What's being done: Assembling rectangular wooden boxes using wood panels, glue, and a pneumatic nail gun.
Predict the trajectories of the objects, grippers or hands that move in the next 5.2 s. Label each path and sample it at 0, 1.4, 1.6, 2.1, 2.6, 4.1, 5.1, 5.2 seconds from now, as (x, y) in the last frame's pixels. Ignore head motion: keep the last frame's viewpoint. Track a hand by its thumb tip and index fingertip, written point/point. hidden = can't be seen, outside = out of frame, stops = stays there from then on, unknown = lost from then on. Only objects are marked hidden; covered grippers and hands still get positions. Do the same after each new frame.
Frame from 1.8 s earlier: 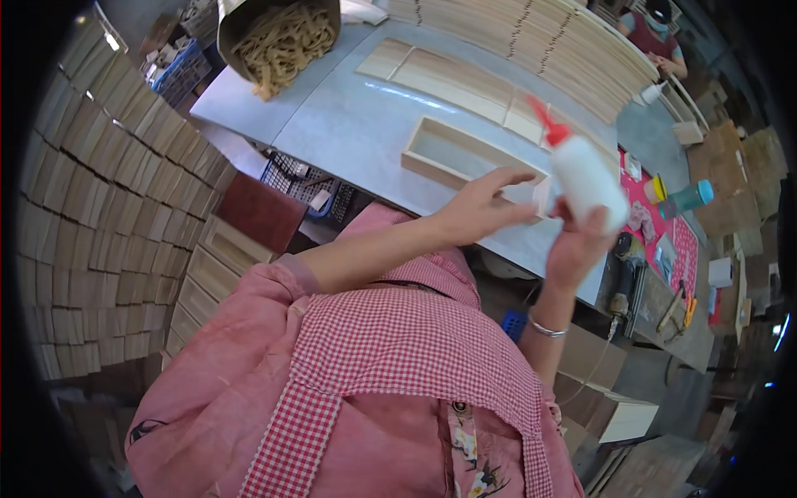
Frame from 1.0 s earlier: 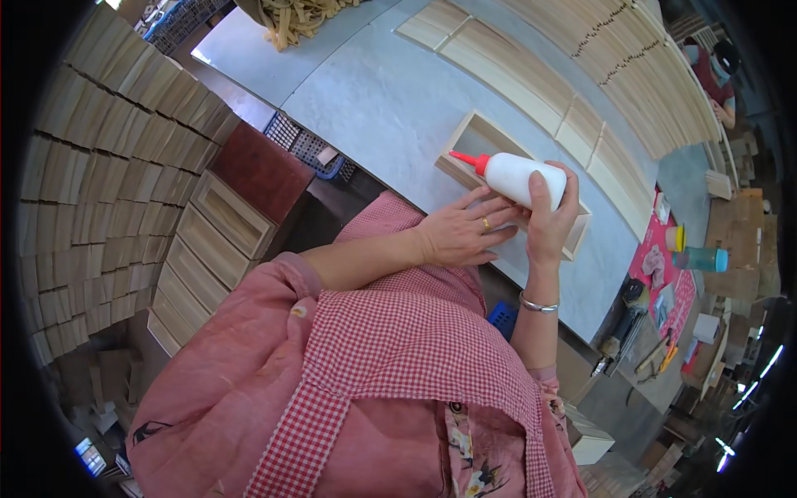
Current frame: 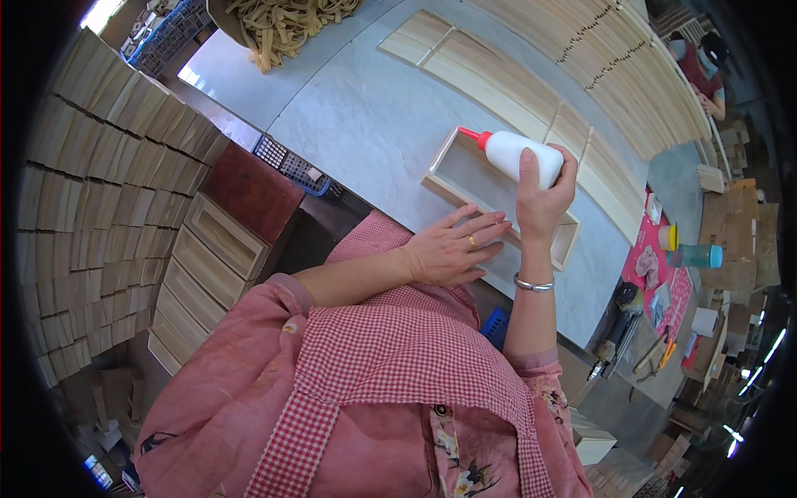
white glue bottle with red nozzle: (519, 156) (612, 264) (611, 273) (596, 295) (500, 208) (613, 279) (649, 245) (649, 245)
right hand: (527, 156)/(550, 148) (622, 265)/(633, 266) (620, 274)/(631, 274) (609, 297)/(615, 293) (511, 207)/(530, 199) (617, 283)/(626, 285) (615, 422)/(609, 439) (606, 426)/(600, 444)

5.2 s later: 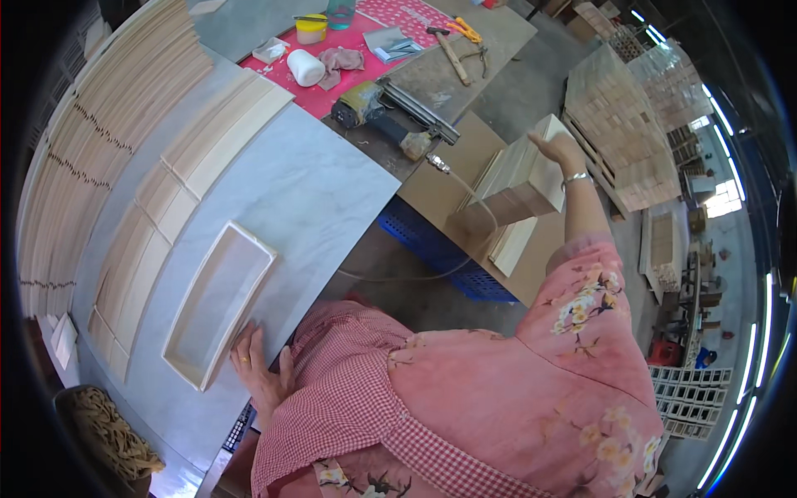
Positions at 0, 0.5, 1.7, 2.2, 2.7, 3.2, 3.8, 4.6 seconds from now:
rectangular wooden box frame: (219, 305) (219, 305) (219, 305) (230, 324) (225, 323) (236, 310) (232, 312) (221, 314)
thin rectangular wood panel: (550, 168) (555, 100) (189, 351) (198, 332) (202, 326) (219, 299) (216, 302) (212, 308)
left hand: (286, 352)/(262, 331) (305, 372)/(300, 342) (210, 422)/(184, 411) (213, 381)/(200, 376) (211, 384)/(202, 382) (210, 388)/(202, 386) (210, 393)/(203, 393) (269, 283)/(242, 279)
right hand: (528, 133)/(551, 137) (550, 120)/(562, 125) (248, 304)/(181, 299) (246, 294)/(188, 285) (247, 293)/(192, 291) (263, 226)/(248, 215) (290, 246)/(290, 243) (245, 229)/(245, 226)

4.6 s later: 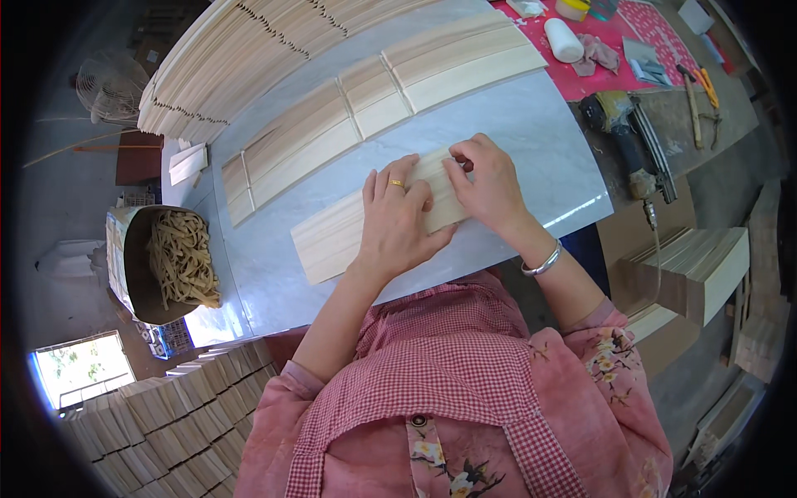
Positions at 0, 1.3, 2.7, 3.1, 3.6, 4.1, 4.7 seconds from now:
rectangular wooden box frame: (380, 224) (386, 225) (386, 224) (387, 224) (384, 226) (389, 225) (397, 223)
thin rectangular wood panel: (377, 217) (384, 218) (385, 219) (386, 218) (383, 222) (388, 221) (395, 220)
yellow pneumatic nail gun: (626, 139) (626, 139) (626, 139) (626, 139) (617, 126) (627, 126) (545, 221)
left hand: (448, 227)/(426, 209) (449, 229)/(425, 211) (447, 227)/(422, 213) (453, 226)/(427, 213) (458, 218)/(433, 207) (464, 208)/(447, 184) (469, 208)/(451, 183)
right hand: (452, 165)/(454, 162) (486, 218)/(485, 219) (495, 211)/(488, 204) (484, 217)/(486, 217) (616, 151)/(628, 121) (622, 149)/(632, 146) (541, 254)/(553, 245)

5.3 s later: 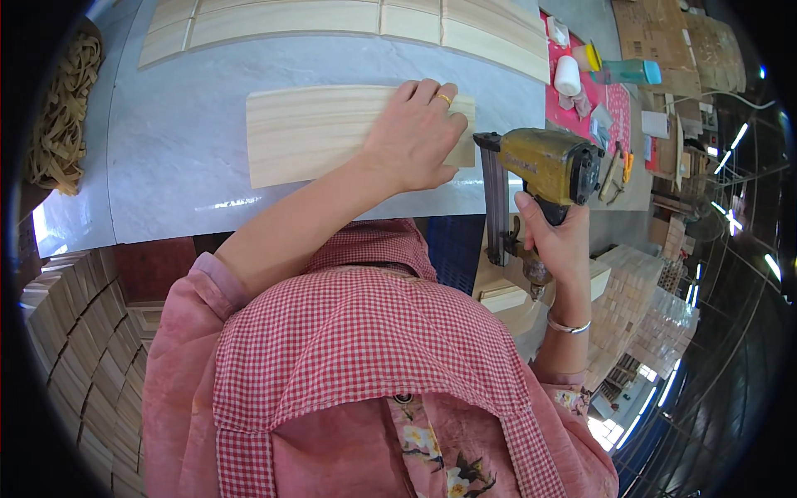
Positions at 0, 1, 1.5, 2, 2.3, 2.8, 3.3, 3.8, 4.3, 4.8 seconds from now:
rectangular wooden box frame: (359, 137) (360, 140) (358, 140) (374, 128) (419, 113) (421, 115) (402, 113) (392, 116) (389, 116) (383, 116)
thin rectangular wood panel: (359, 133) (360, 136) (358, 136) (373, 124) (419, 111) (423, 111) (408, 109) (401, 110) (396, 108) (391, 106)
yellow pneumatic nail gun: (540, 178) (539, 123) (539, 111) (546, 163) (528, 178) (524, 181) (513, 181) (432, 192) (434, 181) (414, 143)
left hand: (449, 158)/(443, 127) (450, 160)/(447, 119) (450, 165)/(450, 116) (284, 167)/(293, 88) (337, 150)/(348, 72) (344, 148)/(352, 70) (332, 152)/(340, 77) (333, 160)/(346, 78) (334, 160)/(339, 69) (336, 161)/(336, 64)
right hand: (523, 197)/(526, 212) (525, 142)/(532, 162) (528, 136)/(537, 149) (534, 185)/(538, 195) (515, 202)/(520, 211) (502, 204)/(507, 217) (490, 213)/(498, 215) (420, 231)/(431, 209) (413, 225)/(425, 205) (400, 192)/(417, 171)

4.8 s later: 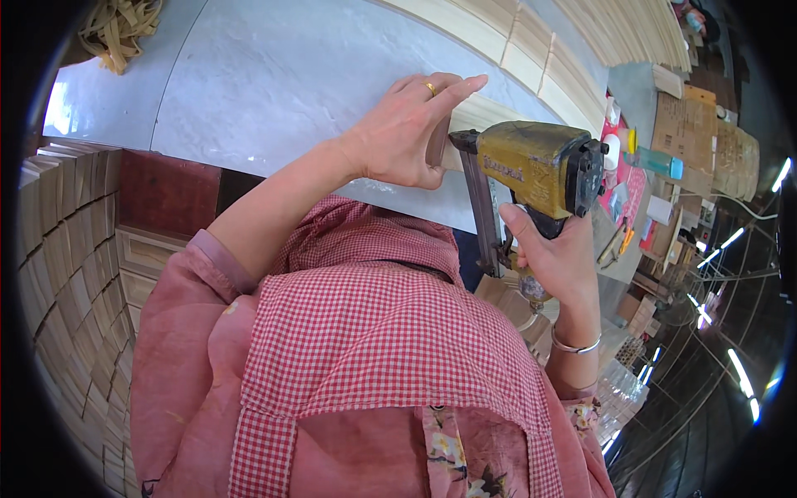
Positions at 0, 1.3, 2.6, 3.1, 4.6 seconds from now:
rectangular wooden box frame: (498, 142) (494, 144) (496, 153) (423, 79) (178, 206)
thin rectangular wood panel: (508, 137) (497, 139) (503, 151) (441, 81) hidden
yellow pneumatic nail gun: (533, 178) (589, 130) (592, 157) (614, 201) hidden
left hand: (432, 160)/(482, 81) (459, 130)/(454, 91) (495, 174)/(510, 137) (409, 95)/(402, 69) (221, 217)/(213, 211)
right hand: (506, 211)/(515, 198) (571, 152)/(575, 153) (580, 176)/(581, 183) (595, 220)/(606, 209) (602, 201)/(614, 200)

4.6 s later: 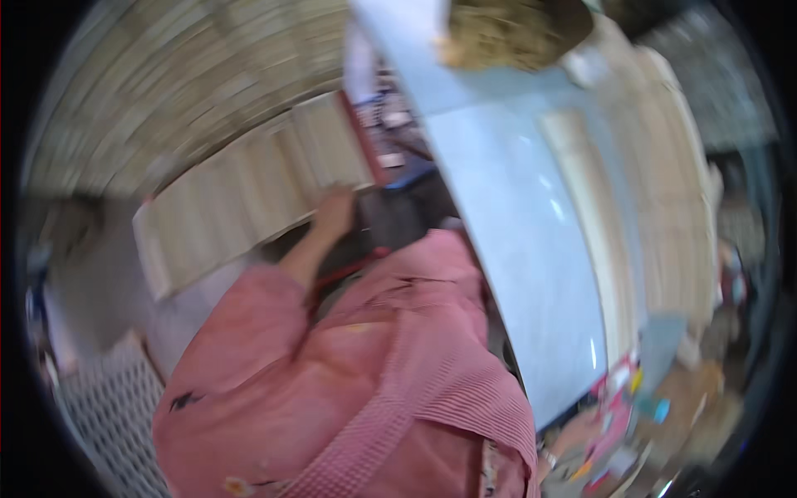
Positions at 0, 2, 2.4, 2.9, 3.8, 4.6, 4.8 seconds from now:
grooved folding wood strip: (600, 237) (603, 257) (594, 248) (556, 237) (561, 234) (538, 235) (550, 246)
left hand: (353, 206)/(351, 197) (531, 144)/(530, 142) (517, 146)/(529, 139) (531, 191)/(542, 175) (505, 217)/(538, 177) (509, 237)/(541, 198) (511, 242)/(543, 202)
right hand: (594, 412)/(603, 417) (607, 356)/(611, 354) (588, 316)/(593, 309) (555, 278)/(565, 277) (555, 277)/(564, 278) (522, 86)/(525, 89) (545, 111)/(549, 114)

